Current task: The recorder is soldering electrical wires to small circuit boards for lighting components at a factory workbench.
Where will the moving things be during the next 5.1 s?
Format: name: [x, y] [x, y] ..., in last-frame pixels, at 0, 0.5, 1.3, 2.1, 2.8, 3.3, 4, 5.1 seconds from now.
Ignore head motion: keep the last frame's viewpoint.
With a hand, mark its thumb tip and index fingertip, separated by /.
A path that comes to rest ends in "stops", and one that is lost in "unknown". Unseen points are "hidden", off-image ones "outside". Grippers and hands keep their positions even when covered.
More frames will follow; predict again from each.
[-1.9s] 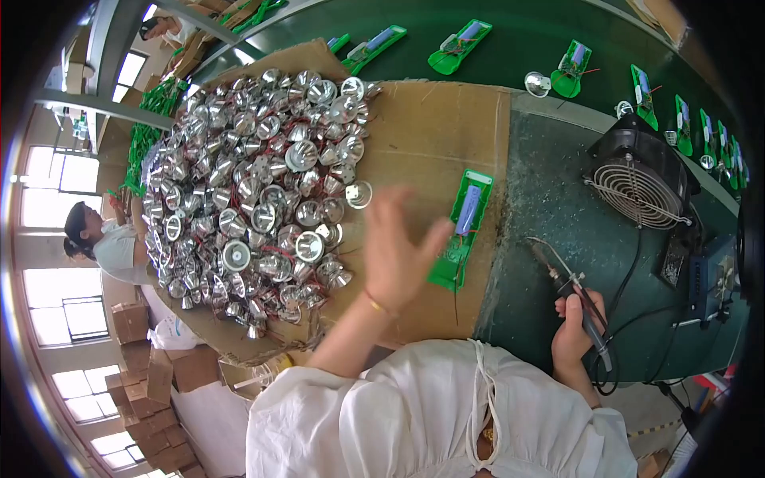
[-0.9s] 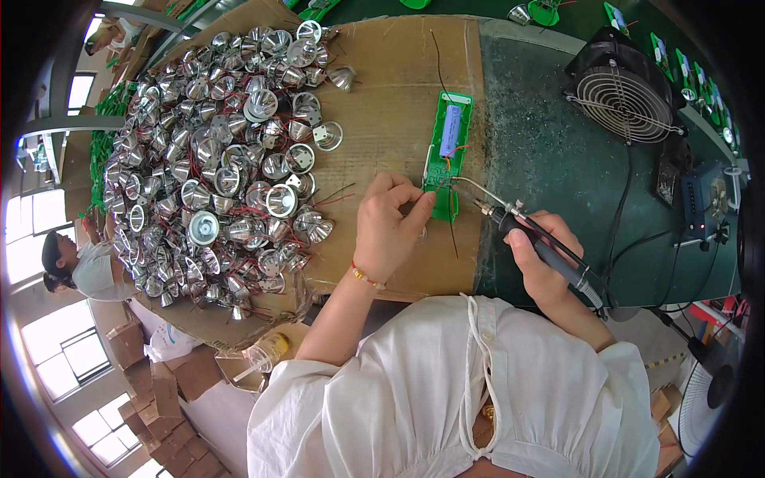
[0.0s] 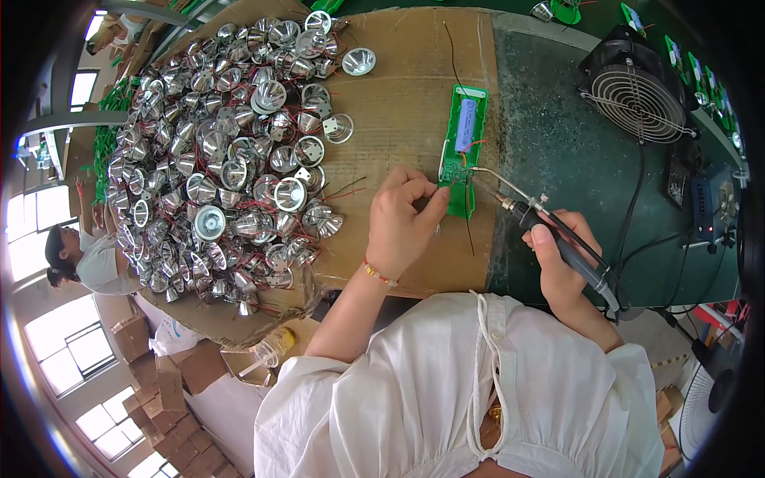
soldering iron with solder feeder: [555, 239] [555, 242] [556, 230] [583, 226] [583, 230] [581, 220] [560, 236] [559, 226]
green lamp housing with battery: [464, 148] [464, 148] [464, 148] [468, 142] outside stops
green lamp housing with battery: outside outside outside outside [481, 1] [450, 143] stops
silver reflector cup with wires: hidden [435, 234] [436, 233] [452, 231] [528, 5] stops
silver reflector cup with wires: hidden hidden hidden hidden hidden [317, 24] [404, 211] hidden
left hand: [443, 191]/[437, 194] [444, 193]/[439, 193] [450, 191]/[445, 193] [431, 192]/[424, 197] [469, 37]/[445, 32] [322, 36]/[324, 2] [398, 179]/[399, 169] [437, 183]/[427, 188]
right hand: [536, 228]/[541, 218] [538, 229]/[542, 220] [535, 212]/[536, 208] [570, 214]/[571, 208] [563, 214]/[566, 211] [573, 204]/[572, 201] [541, 223]/[543, 214] [540, 208]/[540, 200]

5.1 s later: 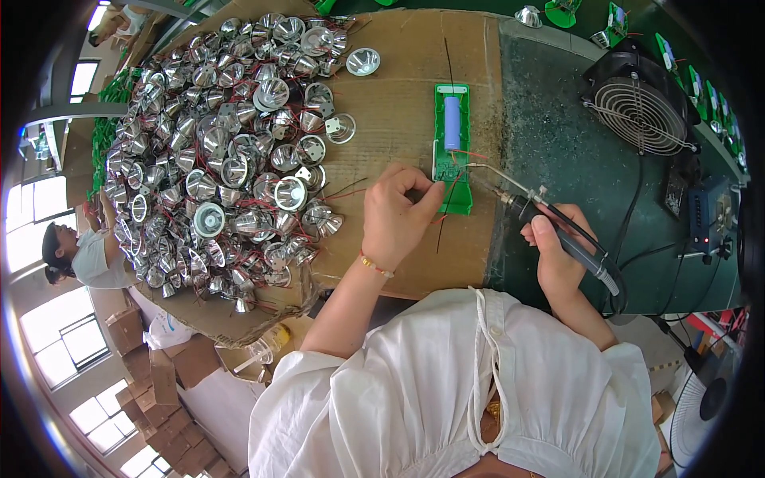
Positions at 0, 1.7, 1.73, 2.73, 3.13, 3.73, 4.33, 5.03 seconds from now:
soldering iron with solder feeder: [557, 233] [544, 227] [544, 228] [554, 243] [558, 239] [551, 234] [563, 234] [588, 222]
silver reflector cup with wires: hidden hidden hidden [428, 234] hidden hidden [428, 232] [537, 14]
left hand: [438, 185]/[428, 190] [434, 179]/[427, 190] [434, 179]/[427, 189] [443, 207]/[442, 199] [456, 213]/[453, 203] [449, 188]/[441, 184] [445, 188]/[438, 185] outside
right hand: [540, 214]/[540, 206] [517, 213]/[523, 205] [517, 214]/[523, 206] [535, 228]/[539, 217] [538, 223]/[543, 215] [528, 221]/[531, 212] [546, 220]/[550, 210] [571, 207]/[574, 204]

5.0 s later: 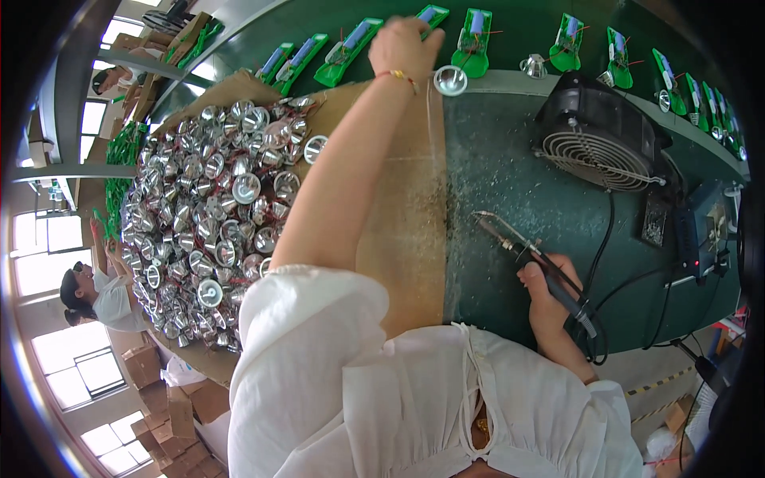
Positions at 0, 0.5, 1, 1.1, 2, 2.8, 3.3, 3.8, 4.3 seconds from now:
soldering iron with solder feeder: [547, 275] [553, 275] [545, 279] [541, 286] [491, 296] [485, 290] [489, 294] [507, 294] [545, 285]
green lamp housing with battery: [424, 23] [408, 144] [405, 220] [405, 220] [405, 220] [405, 220] [405, 220] [405, 220] [398, 222]
silver reflector cup with wires: hidden hidden hidden hidden hidden [348, 339] [345, 340] [345, 341] [358, 311]
left hand: [437, 40]/[424, 36] [416, 184]/[400, 150] [327, 262]/[323, 261] [340, 257]/[337, 257] [391, 250]/[386, 256] [390, 253]/[386, 256] [390, 252]/[386, 258] [389, 254]/[386, 259] [387, 254]/[380, 256]
right hand: [528, 263]/[533, 258] [536, 259]/[539, 253] [532, 265]/[534, 256] [527, 274]/[530, 264] [469, 286]/[477, 277] [460, 278]/[469, 269] [466, 284]/[474, 272] [487, 283]/[494, 272] [527, 270]/[528, 262]

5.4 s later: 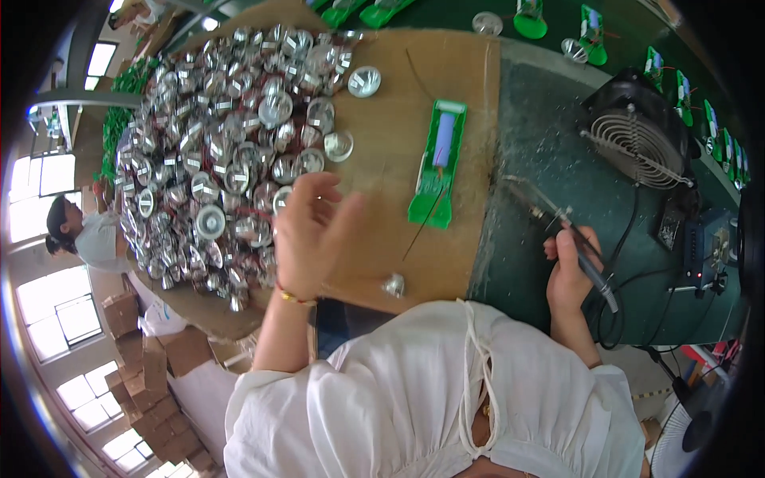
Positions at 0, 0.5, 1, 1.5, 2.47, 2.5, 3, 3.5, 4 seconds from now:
soldering iron with solder feeder: [578, 252] [574, 270] [546, 269] [526, 253] [535, 255] [534, 254] [525, 240] [545, 254] [563, 255]
green lamp housing with battery: [438, 164] [438, 164] [438, 164] [438, 164] [438, 164] [438, 164] [438, 164] [438, 164] [471, 97]
silver reflector cup with wires: [393, 286] [395, 287] [404, 239] [410, 240] [406, 242] [407, 241] [409, 240] [406, 240] [453, 156]
left hand: [365, 202]/[343, 185] [380, 252]/[379, 247] [414, 194]/[406, 190] [429, 194]/[420, 190] [418, 194]/[413, 193] [419, 193]/[414, 192] [427, 188]/[416, 195] [425, 188]/[413, 194] [441, 126]/[437, 129]
right hand: [565, 228]/[563, 222] [561, 247]/[562, 239] [528, 251]/[533, 242] [500, 239]/[511, 231] [512, 240]/[517, 232] [510, 238]/[515, 230] [499, 223]/[505, 218] [525, 236]/[529, 228] [546, 237]/[550, 231]

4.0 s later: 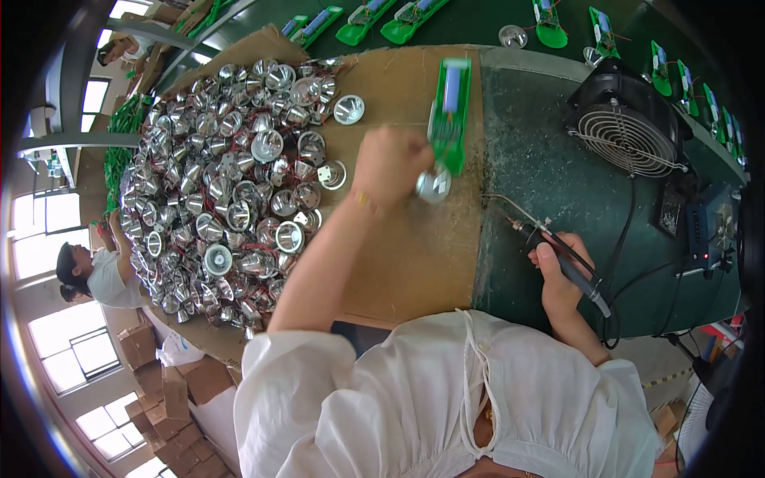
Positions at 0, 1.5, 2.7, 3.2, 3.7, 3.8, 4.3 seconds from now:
soldering iron with solder feeder: [559, 259] [553, 265] [539, 268] [520, 255] [515, 255] [517, 254] [524, 255]
green lamp housing with battery: [448, 116] [458, 26] stops
silver reflector cup with wires: [433, 183] [439, 52] stops
silver reflector cup with wires: [348, 110] [383, 212] [384, 260] hidden hidden hidden [395, 257]
left hand: [424, 148]/[421, 151] [377, 186]/[377, 168] [398, 214]/[395, 218] [408, 215]/[399, 220] stops
right hand: [540, 245]/[544, 237] [536, 249]/[539, 242] [518, 254]/[521, 245] [494, 244]/[502, 235] [490, 243]/[498, 236] [490, 242]/[497, 236] [499, 242]/[504, 234]

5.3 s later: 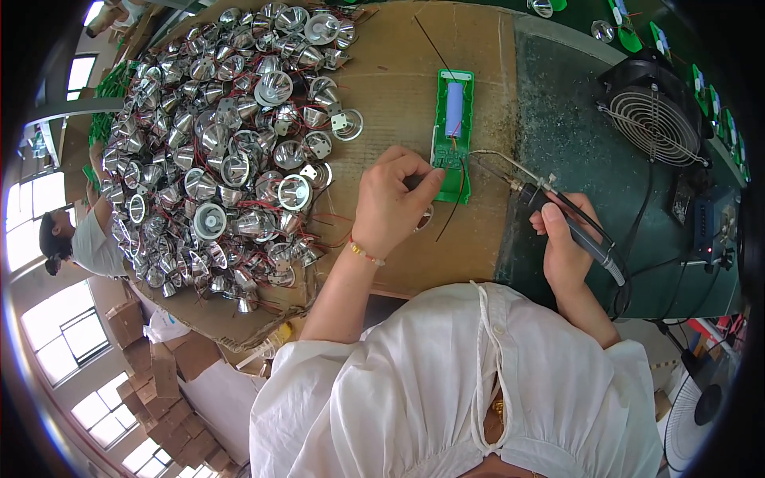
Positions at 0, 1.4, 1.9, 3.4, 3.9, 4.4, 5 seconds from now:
soldering iron with solder feeder: [567, 221] [579, 219] [576, 227] [595, 224] [594, 224] stops
green lamp housing with battery: outside outside [438, 43] [425, 196] [441, 154] stops
silver reflector cup with wires: [424, 217] outside stops
small white plastic strip: hidden outside outside outside outside [419, 11] [449, 96]
left hand: [437, 172]/[427, 174] [441, 106]/[422, 104] [468, 20]/outside [449, 162]/[442, 127] [466, 70]/[441, 29] [413, 15]/[419, 5] [444, 82]/[424, 94]
right hand: [549, 204]/[549, 198] [563, 203]/[565, 198] [554, 208]/[559, 202] [580, 201]/[579, 196] [581, 201]/[579, 195] [574, 203]/[574, 199] [579, 196]/[577, 191]

